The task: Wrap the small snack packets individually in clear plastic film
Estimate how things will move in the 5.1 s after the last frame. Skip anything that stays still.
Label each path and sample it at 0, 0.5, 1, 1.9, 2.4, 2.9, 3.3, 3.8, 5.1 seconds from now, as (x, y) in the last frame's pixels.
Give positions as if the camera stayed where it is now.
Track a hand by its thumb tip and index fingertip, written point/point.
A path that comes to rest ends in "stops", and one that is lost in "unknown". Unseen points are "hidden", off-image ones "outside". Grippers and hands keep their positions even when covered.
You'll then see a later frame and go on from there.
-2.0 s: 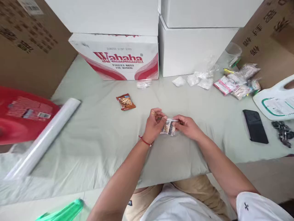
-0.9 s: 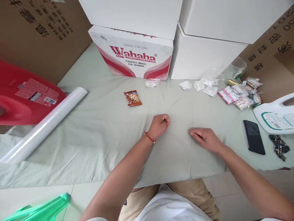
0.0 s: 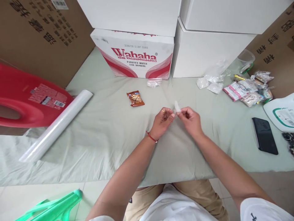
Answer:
clear plastic film sheet: (177, 108) (174, 116) (176, 117) (183, 117) (181, 116) (170, 113) (173, 111) (171, 110) (178, 107)
left hand: (176, 115)/(173, 115) (174, 113)/(168, 115) (173, 112)/(168, 116) (167, 112)/(165, 105) (170, 110)/(168, 114) (154, 102)/(152, 108) (157, 103)/(155, 108) (155, 101)/(153, 107) (145, 101)/(138, 102)
right hand: (178, 111)/(179, 113) (180, 115)/(180, 116) (180, 116)/(179, 117) (194, 109)/(194, 111) (192, 109)/(193, 111) (187, 109)/(189, 112) (181, 112)/(182, 116) (179, 114)/(180, 119) (208, 110)/(208, 115)

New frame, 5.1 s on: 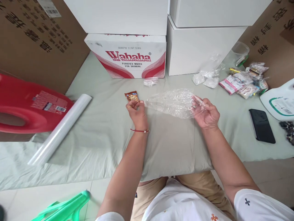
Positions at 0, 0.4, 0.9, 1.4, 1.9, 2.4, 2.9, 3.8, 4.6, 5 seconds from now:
clear plastic film sheet: (172, 103) (162, 99) (168, 99) (173, 105) (173, 113) (169, 116) (173, 118) (175, 122) (171, 136) (169, 134)
left hand: (142, 100)/(135, 102) (174, 113)/(174, 116) (171, 111)/(169, 115) (168, 109)/(166, 115) (151, 118)/(151, 123) (154, 127)/(155, 129) (163, 117)/(160, 119) (158, 112)/(156, 120) (142, 130)/(138, 126) (151, 117)/(147, 118)
right hand: (203, 104)/(203, 110) (178, 113)/(178, 116) (175, 117)/(173, 120) (182, 104)/(184, 111) (195, 120)/(195, 122) (177, 107)/(177, 107) (169, 116)/(168, 119) (180, 112)/(180, 114) (185, 128)/(184, 117) (174, 118)/(172, 117)

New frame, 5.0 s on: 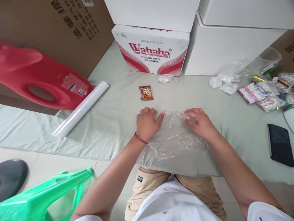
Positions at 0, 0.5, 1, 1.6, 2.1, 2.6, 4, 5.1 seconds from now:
brown cookie packet: (146, 93) (146, 93) (146, 93) (146, 93) (146, 93) (146, 93) (175, 127) (177, 127)
clear plastic film sheet: (176, 133) (177, 128) (179, 126) (178, 123) (178, 129) (176, 131) (174, 131) (173, 126)
left hand: (161, 113)/(156, 114) (148, 109)/(147, 111) (164, 116)/(166, 111) (160, 116)/(160, 107) (158, 114)/(160, 108) (154, 119)/(155, 109) (154, 120)/(153, 109) (163, 155)/(164, 153)
right hand: (184, 119)/(182, 117) (194, 106)/(195, 109) (191, 103)/(192, 105) (160, 153)/(158, 150) (163, 168)/(160, 168) (196, 128)/(197, 117) (182, 132)/(172, 122) (204, 130)/(202, 130)

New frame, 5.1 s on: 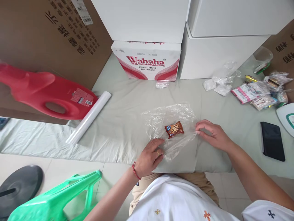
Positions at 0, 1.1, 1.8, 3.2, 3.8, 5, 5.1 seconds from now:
brown cookie packet: (174, 130) (175, 127) (174, 128) (171, 129) (181, 125) (176, 130) (176, 130)
clear plastic film sheet: (170, 129) (163, 124) (174, 129) (174, 129) (181, 125) (176, 130) (176, 130)
left hand: (162, 156)/(164, 154) (174, 137)/(181, 129) (163, 153)/(171, 146) (165, 135)/(160, 135) (175, 131)/(181, 126) (165, 129)/(167, 122) (168, 133)/(172, 125)
right hand: (198, 131)/(196, 132) (164, 112)/(162, 106) (182, 134)/(173, 134) (175, 133)/(173, 125) (190, 119)/(193, 115) (177, 142)/(167, 137) (178, 142)/(168, 137)

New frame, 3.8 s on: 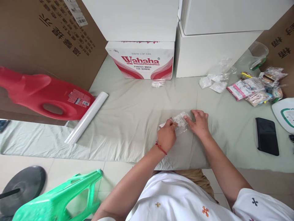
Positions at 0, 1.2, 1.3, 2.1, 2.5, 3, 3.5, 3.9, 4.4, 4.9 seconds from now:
brown cookie packet: (177, 123) (171, 128) (171, 128) (171, 133) (170, 143) (169, 144) (170, 145) (169, 146) (178, 150) hidden
clear plastic film sheet: (177, 123) (171, 128) (171, 128) (171, 133) (169, 143) (169, 144) (170, 145) (169, 147) (178, 150) hidden
left hand: (171, 129)/(177, 124) (160, 127)/(163, 120) (163, 131)/(167, 123) (169, 134)/(173, 133) (166, 135)/(167, 136) (166, 134)/(166, 138) (164, 135)/(166, 136) (164, 139)/(166, 143) (160, 144)/(160, 144) (113, 141)/(114, 139)
right hand: (185, 117)/(189, 112) (173, 139)/(163, 135) (173, 139)/(163, 135) (173, 134)/(166, 128) (172, 132)/(170, 137) (170, 136)/(173, 143) (170, 135)/(172, 140) (170, 139)/(169, 140) (182, 142)/(183, 147) unknown

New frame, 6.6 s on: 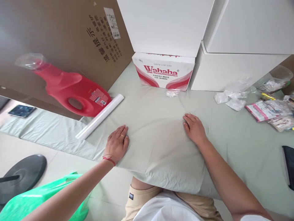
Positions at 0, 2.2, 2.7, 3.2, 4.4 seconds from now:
right hand: (185, 122)/(182, 116) (251, 98)/(250, 93) (214, 96)/(224, 95) (233, 107)/(233, 110) (203, 115)/(200, 115)

